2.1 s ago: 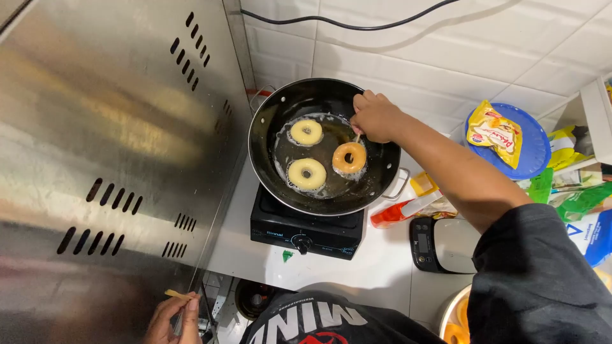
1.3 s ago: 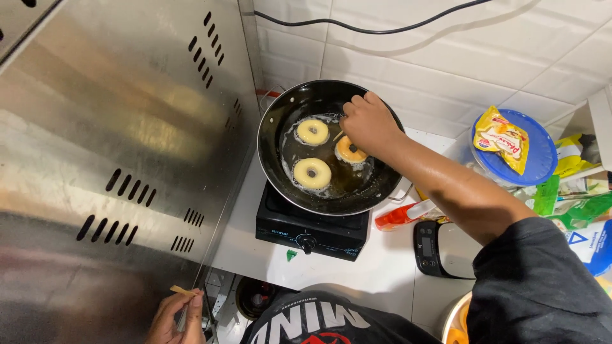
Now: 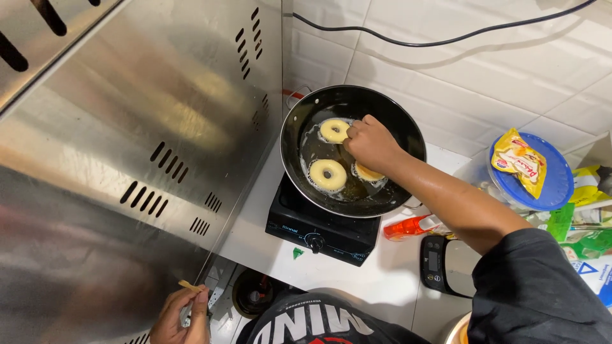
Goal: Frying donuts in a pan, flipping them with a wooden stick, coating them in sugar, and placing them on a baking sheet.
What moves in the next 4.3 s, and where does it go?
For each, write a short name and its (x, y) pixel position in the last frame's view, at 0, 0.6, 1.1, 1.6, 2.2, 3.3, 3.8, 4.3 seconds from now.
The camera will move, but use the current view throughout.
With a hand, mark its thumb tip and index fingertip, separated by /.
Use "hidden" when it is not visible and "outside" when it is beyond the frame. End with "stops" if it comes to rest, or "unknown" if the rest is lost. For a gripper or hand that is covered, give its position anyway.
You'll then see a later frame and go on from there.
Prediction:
wooden stick: hidden (352, 129) (354, 119) (356, 110) (357, 121) (334, 168) (334, 161) (331, 142)
flat wooden stick: (189, 286) (193, 285) (194, 281) (194, 279) (194, 277) (198, 271) stops
left hand: (206, 293)/(205, 291) (208, 292)/(207, 286) (209, 286)/(209, 282) (208, 284)/(210, 283) (209, 283)/(210, 281) (212, 278)/(214, 277) stops
right hand: (358, 140)/(359, 149) (361, 129)/(363, 140) (364, 117)/(368, 129) (379, 110)/(377, 121) (375, 127)/(373, 128) (354, 159)/(348, 167) (347, 157)/(349, 158) (353, 158)/(348, 162)

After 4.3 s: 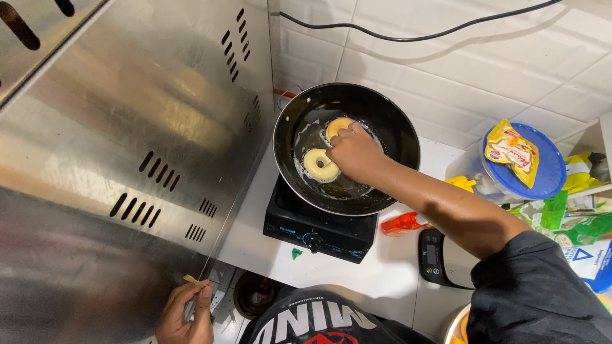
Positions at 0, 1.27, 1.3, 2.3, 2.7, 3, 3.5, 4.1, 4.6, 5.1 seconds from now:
wooden stick: (325, 141) (340, 163) (341, 162) (337, 164) (345, 153) (350, 145) (383, 131) (378, 219) (402, 257) outside
flat wooden stick: (194, 281) (190, 284) (190, 284) (197, 275) (195, 275) (198, 277) (228, 268) (269, 242) (268, 254) (330, 339)
left hand: (207, 285)/(209, 284) (204, 288)/(206, 287) (204, 288)/(206, 287) (211, 280)/(213, 279) (209, 280)/(210, 279) (213, 284)/(214, 282) (236, 276)/(239, 277) (271, 262)/(274, 259) (269, 277)/(271, 271) outside
right hand: (348, 156)/(343, 161) (356, 155)/(352, 161) (356, 155)/(351, 162) (357, 161)/(349, 167) (347, 163)/(339, 168) (370, 144)/(371, 150) (406, 145)/(402, 144) (391, 238)/(390, 234) (405, 279)/(412, 263) outside

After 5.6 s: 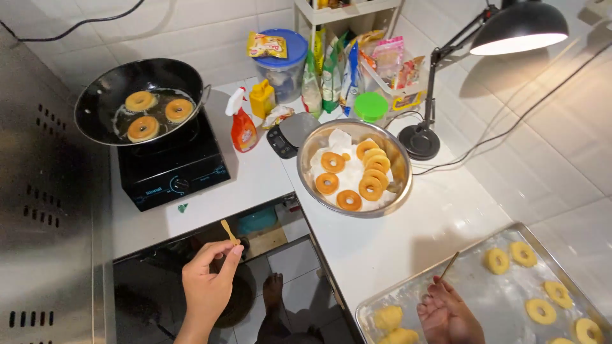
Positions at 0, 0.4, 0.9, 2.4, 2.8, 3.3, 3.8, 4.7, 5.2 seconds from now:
wooden stick: (448, 267) (534, 303) (545, 315) (355, 194) (354, 196) (352, 197) (361, 190) (357, 188) (353, 187)
flat wooden stick: (229, 231) (208, 225) (256, 217) (235, 163) (232, 160) (228, 156) stops
golden fried donut: (349, 201) (349, 201) (349, 201) (349, 201) (347, 198) (339, 204) (351, 192) (346, 189) (343, 188)
left hand: (238, 249)/(239, 246) (224, 237)/(225, 234) (270, 233)/(270, 229) (235, 170)/(234, 167) (234, 169)/(234, 165) stops
right hand: (432, 287)/(436, 278) (504, 313)/(505, 304) (518, 325)/(518, 318) (361, 196)/(362, 193) (361, 192)/(363, 197) (359, 195)/(354, 197) (373, 187)/(368, 188) (368, 187)/(361, 188) (376, 185)/(375, 188)

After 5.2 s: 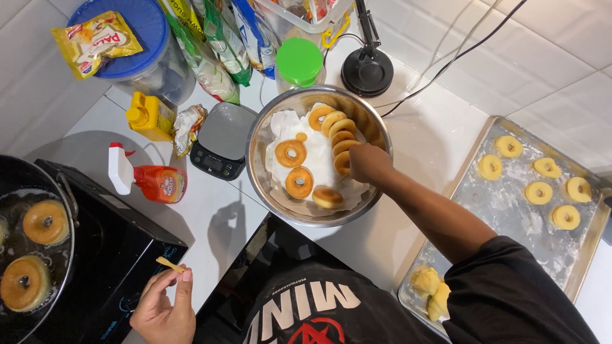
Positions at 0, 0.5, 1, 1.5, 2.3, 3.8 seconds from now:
flat wooden stick: (170, 265) (169, 268) (168, 271) (167, 271) (165, 274) (155, 289)
left hand: (189, 272)/(183, 269) (189, 276)/(182, 273) (187, 279)/(181, 277) (188, 279)/(181, 277) (184, 281)/(178, 280) (176, 294)/(170, 294)
right hand: (357, 168)/(356, 170) (336, 178)/(341, 186) (349, 184)/(338, 195) (356, 188)/(355, 185) (318, 175)/(313, 176) (325, 162)/(319, 163)

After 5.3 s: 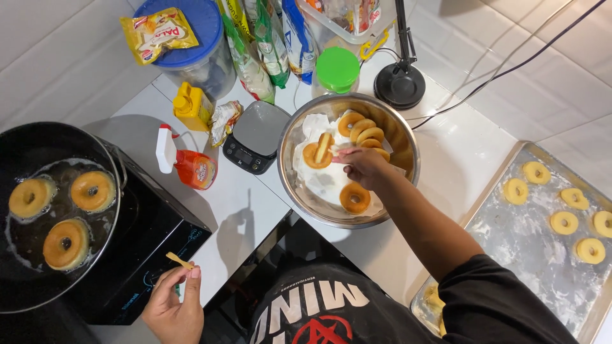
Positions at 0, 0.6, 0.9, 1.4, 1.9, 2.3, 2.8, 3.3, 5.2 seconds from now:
wooden stick: (335, 151) (328, 133) (334, 141) (328, 153) (322, 164) (317, 172) (317, 175) (332, 148) (555, 155)
flat wooden stick: (180, 261) (164, 254) (162, 252) (168, 256) (170, 266) (166, 278) (165, 282) (173, 272) hidden
golden fried donut: (323, 148) (325, 128) stops
golden fried donut: (315, 157) (315, 157) (315, 157) (315, 157) (315, 157) (311, 173) (305, 182) (318, 153) (329, 152)
left hand: (199, 271)/(192, 267) (182, 263)/(179, 260) (181, 260)/(176, 258) (186, 265)/(180, 263) (188, 275)/(181, 272) (185, 285)/(178, 284) (185, 289)/(177, 287) (192, 280)/(184, 277) unknown
right hand: (334, 160)/(336, 152) (333, 135)/(330, 135) (341, 145)/(339, 145) (341, 138)/(350, 148) (335, 156)/(332, 155) (326, 162)/(324, 168) (327, 173)/(322, 174) (348, 145)/(338, 150) (553, 190)/(551, 183)

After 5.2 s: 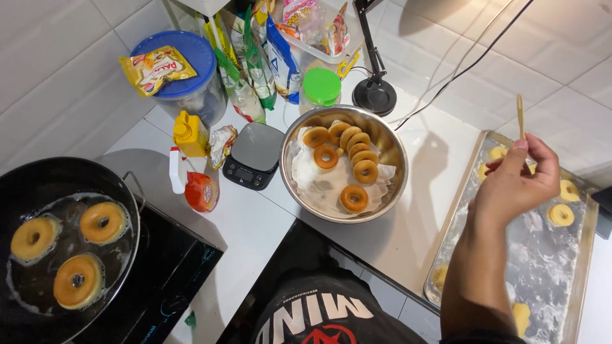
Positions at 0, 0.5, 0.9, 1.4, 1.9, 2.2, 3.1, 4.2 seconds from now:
wooden stick: (520, 117) (466, 80) (195, 81) (74, 156) (34, 234) (20, 235) (36, 282) (26, 281)
ring donut: (34, 238) (34, 238) (34, 238) (34, 238) (34, 238) (33, 239) (48, 282) (48, 276)
right hand: (525, 144)/(522, 139) (481, 106)/(481, 101) (225, 75)/(226, 78) (107, 137)/(95, 139) (48, 202)/(38, 208) (47, 200)/(44, 208) (39, 274)/(38, 275) (18, 261)/(20, 266)

